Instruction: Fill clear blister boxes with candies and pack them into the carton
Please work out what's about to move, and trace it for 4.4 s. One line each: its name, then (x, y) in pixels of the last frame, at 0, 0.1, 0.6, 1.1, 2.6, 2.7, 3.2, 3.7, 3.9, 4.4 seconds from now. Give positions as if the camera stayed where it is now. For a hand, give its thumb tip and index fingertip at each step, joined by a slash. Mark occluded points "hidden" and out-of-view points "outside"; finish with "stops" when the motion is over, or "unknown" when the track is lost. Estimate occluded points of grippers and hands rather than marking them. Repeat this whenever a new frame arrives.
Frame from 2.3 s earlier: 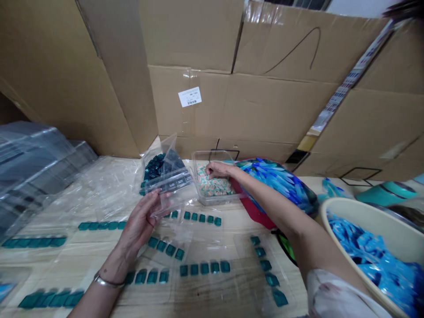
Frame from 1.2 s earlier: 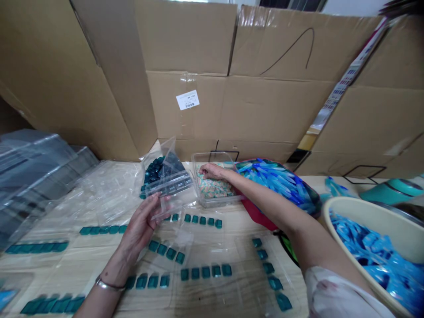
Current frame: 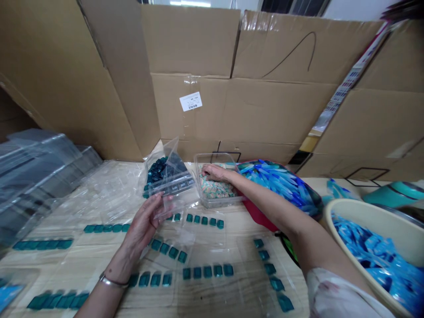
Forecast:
clear plastic blister tray: (173, 195) (173, 195) (173, 195) (173, 194) (180, 201) (181, 202) (193, 239) (193, 270) (203, 269) (216, 269)
small pastel striped candies: hidden hidden hidden hidden (202, 163) (193, 175) (181, 251) (179, 283) (185, 282) (198, 280)
left hand: (162, 198)/(165, 193) (162, 199)/(165, 193) (162, 198)/(165, 193) (162, 198)/(165, 193) (162, 197)/(169, 196) (162, 197)/(173, 197) (176, 229)/(187, 227) (181, 253)/(197, 250) (187, 256)/(198, 252) (200, 254)/(210, 249)
right hand: (208, 179)/(204, 177) (208, 178)/(205, 178) (207, 176)/(204, 174) (211, 178)/(206, 177) (202, 166)/(203, 162) (195, 178)/(195, 172) (185, 245)/(185, 253) (186, 280)/(187, 279) (185, 293)/(187, 291) (203, 282)/(201, 280)

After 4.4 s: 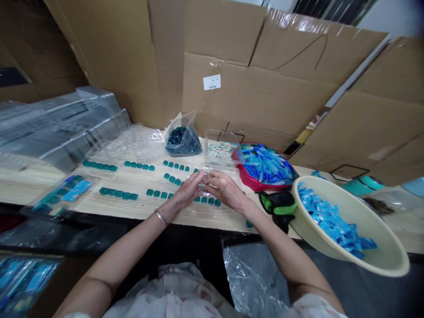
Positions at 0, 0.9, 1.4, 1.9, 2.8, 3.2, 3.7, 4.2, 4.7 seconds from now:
clear plastic blister tray: (213, 183) (214, 188) (213, 189) (223, 198) (231, 207) (214, 205) (122, 224) (127, 228) (138, 224)
small pastel striped candies: (202, 186) (206, 188) (201, 190) (207, 198) (215, 208) (200, 207) (98, 241) (104, 245) (118, 238)
blue candy tube: hidden hidden (250, 167) (223, 183) (235, 194) (214, 190) (113, 209) (115, 214) (126, 211)
light blue sachet: hidden hidden hidden hidden (342, 212) (220, 211) (135, 223) (138, 228) (148, 222)
left hand: (206, 173)/(211, 174) (207, 178)/(210, 179) (202, 177)/(206, 179) (211, 186)/(214, 186) (218, 195)/(221, 195) (198, 194)/(203, 194) (100, 227)/(108, 221) (103, 230)/(111, 225) (114, 224)/(123, 219)
right hand: (205, 187)/(203, 188) (263, 166)/(258, 161) (259, 165)/(257, 164) (263, 189)/(259, 182) (338, 206)/(333, 205) (229, 208)/(226, 209) (190, 195)/(187, 185) (180, 191)/(175, 181) (182, 188)/(175, 179)

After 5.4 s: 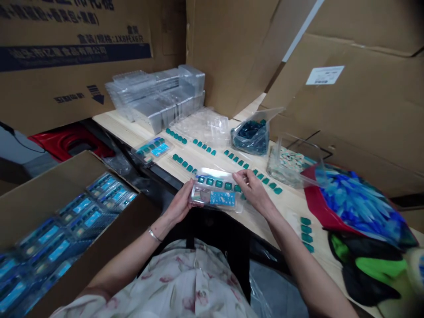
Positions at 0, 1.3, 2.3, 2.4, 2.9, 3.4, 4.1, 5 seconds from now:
clear plastic blister tray: (217, 192) (157, 152) (152, 147) stops
small pastel striped candies: (197, 194) (144, 160) (147, 157) (147, 157) hidden hidden hidden hidden
blue candy tube: (212, 176) (149, 141) (147, 141) (147, 141) hidden hidden hidden hidden
light blue sachet: (223, 199) (166, 154) (160, 147) stops
clear insert with a row of teal square candies: (219, 184) (156, 145) (150, 143) stops
clear plastic blister tray: hidden (216, 123) (216, 123) (216, 123) (216, 123) (219, 122) (230, 144) (221, 147)
left hand: (194, 182)/(200, 183) (137, 148)/(138, 147) (135, 147)/(129, 145) (132, 146)/(124, 144) (198, 133)/(198, 131) (212, 120)/(209, 118) (236, 140)/(234, 133) (224, 141)/(220, 134)
right hand: (235, 175)/(235, 178) (173, 139)/(172, 138) (166, 132)/(167, 133) (179, 133)/(180, 136) (215, 143)/(213, 140) (218, 137)/(213, 137) (237, 146)/(242, 134) (227, 150)/(227, 148)

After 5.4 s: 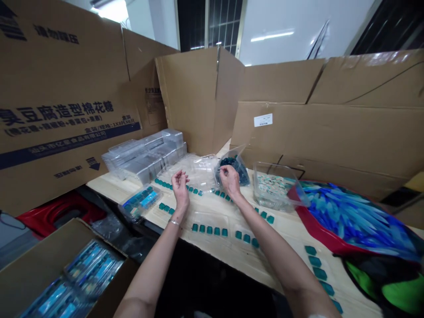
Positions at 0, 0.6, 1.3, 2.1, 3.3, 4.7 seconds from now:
clear plastic blister tray: (204, 172) (259, 203) (267, 213) (272, 222) stops
left hand: (185, 175)/(182, 172) (236, 197)/(239, 195) (257, 195)/(258, 194) (260, 205)/(263, 204) stops
right hand: (222, 171)/(219, 170) (269, 191)/(266, 187) (343, 213)/(332, 211) (276, 190)/(275, 191) (282, 192)/(276, 190) (259, 190)/(259, 187)

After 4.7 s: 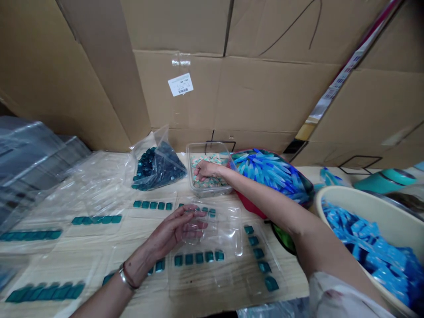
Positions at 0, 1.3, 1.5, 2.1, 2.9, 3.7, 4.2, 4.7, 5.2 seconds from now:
clear plastic blister tray: (212, 229) (210, 229) (210, 227) (207, 224) (211, 231) (212, 238) (218, 265) (216, 272) (219, 277)
small pastel striped candies: hidden hidden hidden hidden (205, 177) (201, 239) (205, 272) (200, 281) (200, 277)
left hand: (193, 214)/(197, 209) (192, 214)/(197, 208) (193, 213)/(196, 209) (189, 212)/(193, 207) (195, 218)/(199, 211) (197, 227)/(200, 221) (203, 251)/(204, 244) (199, 257)/(202, 253) (208, 261)/(210, 248)
right hand: (197, 180)/(195, 177) (198, 178)/(197, 173) (197, 175)/(197, 170) (200, 166)/(199, 162) (208, 180)/(204, 178) (203, 249)/(204, 232) (209, 266)/(200, 274) (208, 279)/(206, 279) (209, 276)/(204, 273)

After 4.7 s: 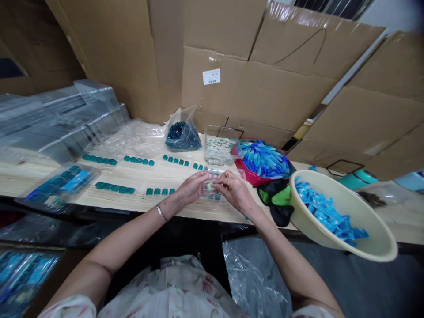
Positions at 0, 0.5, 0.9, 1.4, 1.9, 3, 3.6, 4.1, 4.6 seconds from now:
clear plastic blister tray: (219, 184) (220, 188) (230, 187) (227, 187) (222, 179) (217, 174) (216, 181) (212, 187) (231, 190)
small pastel striped candies: (210, 186) (209, 189) (217, 190) (216, 190) (212, 184) (205, 185) (206, 185) (200, 186) (218, 189)
left hand: (211, 175)/(213, 175) (216, 179)/(218, 175) (221, 178)/(222, 176) (221, 179)/(222, 178) (214, 171)/(213, 170) (204, 173)/(202, 168) (206, 174)/(207, 173) (202, 178)/(204, 173) (219, 179)/(221, 175)
right hand: (215, 185)/(213, 187) (214, 188)/(211, 188) (221, 192)/(218, 190) (223, 187)/(220, 190) (223, 173)/(220, 173) (209, 184)/(207, 183) (214, 170)/(215, 172) (271, 165)/(266, 166) unknown

